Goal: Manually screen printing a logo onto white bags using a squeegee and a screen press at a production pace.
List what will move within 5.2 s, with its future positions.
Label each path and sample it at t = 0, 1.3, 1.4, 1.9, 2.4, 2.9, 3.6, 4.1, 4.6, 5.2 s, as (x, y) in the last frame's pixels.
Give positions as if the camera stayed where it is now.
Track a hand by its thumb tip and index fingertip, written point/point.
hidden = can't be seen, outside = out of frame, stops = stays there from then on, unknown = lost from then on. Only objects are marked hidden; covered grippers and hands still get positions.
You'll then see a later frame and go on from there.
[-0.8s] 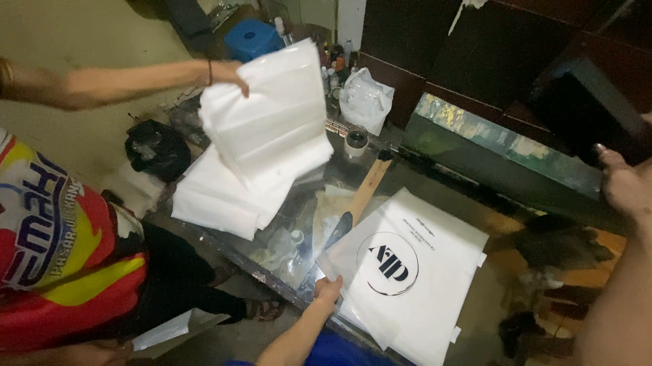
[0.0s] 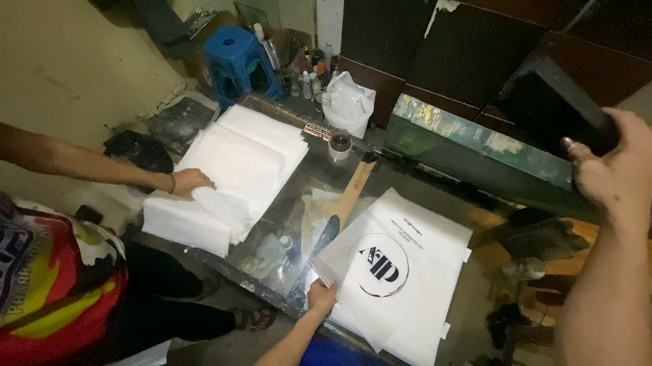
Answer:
black squeegee: (562, 107) (559, 125) (558, 150) (443, 239) (426, 242) (406, 304) (418, 286) (544, 197) (591, 120) (488, 300)
ink-stained screen printing frame: (481, 144) (480, 159) (471, 179) (414, 250) (417, 244) (418, 239) (416, 244) (477, 201) (505, 141) (445, 233)
white plastic bag: (379, 266) (251, 220) (232, 227) hidden hidden hidden hidden hidden hidden hidden
white plastic bag: (420, 305) (420, 305) (420, 305) (420, 305) (420, 305) (420, 305) (420, 305) (420, 305) (401, 242) (263, 214)
left hand: (336, 282)/(333, 282) (271, 245)/(249, 243) (318, 252)/(310, 241) (335, 307)/(330, 290) (334, 303)/(332, 290) (333, 300)/(318, 291) (336, 299)/(328, 287) (361, 294)/(360, 275) (324, 263)/(323, 260) (322, 267)/(321, 248)
right hand: (570, 142)/(598, 113) (576, 159)/(593, 133) (564, 185)/(589, 155) (438, 245)/(440, 227) (420, 251)/(426, 229) (401, 315)/(404, 293) (411, 292)/(413, 274) (539, 217)/(555, 192) (581, 131)/(613, 96) (470, 294)/(479, 278)

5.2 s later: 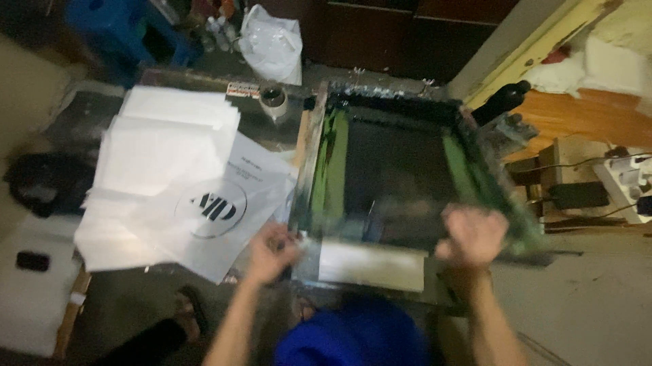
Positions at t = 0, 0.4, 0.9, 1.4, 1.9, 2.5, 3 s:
black squeegee: (458, 234) (398, 134) (384, 219) (380, 226) (386, 154) (468, 146) outside
ink-stained screen printing frame: (402, 178) (377, 188) (376, 186) (375, 175) (374, 186) (415, 148) (467, 55)
white plastic bag: (371, 264) (371, 264) (371, 264) (371, 264) (371, 264) (371, 264) (384, 181)
left hand: (293, 245)/(285, 226) (316, 268)/(300, 254) (316, 268)/(303, 251) (316, 267)/(292, 254) (320, 267)/(297, 254) (338, 243)/(332, 225) (325, 239)/(323, 238)
right hand: (440, 232)/(445, 215) (401, 145)/(403, 129) (380, 227)/(378, 201) (380, 237)/(379, 216) (382, 174)/(381, 150) (468, 167)/(485, 138) (508, 19)/outside

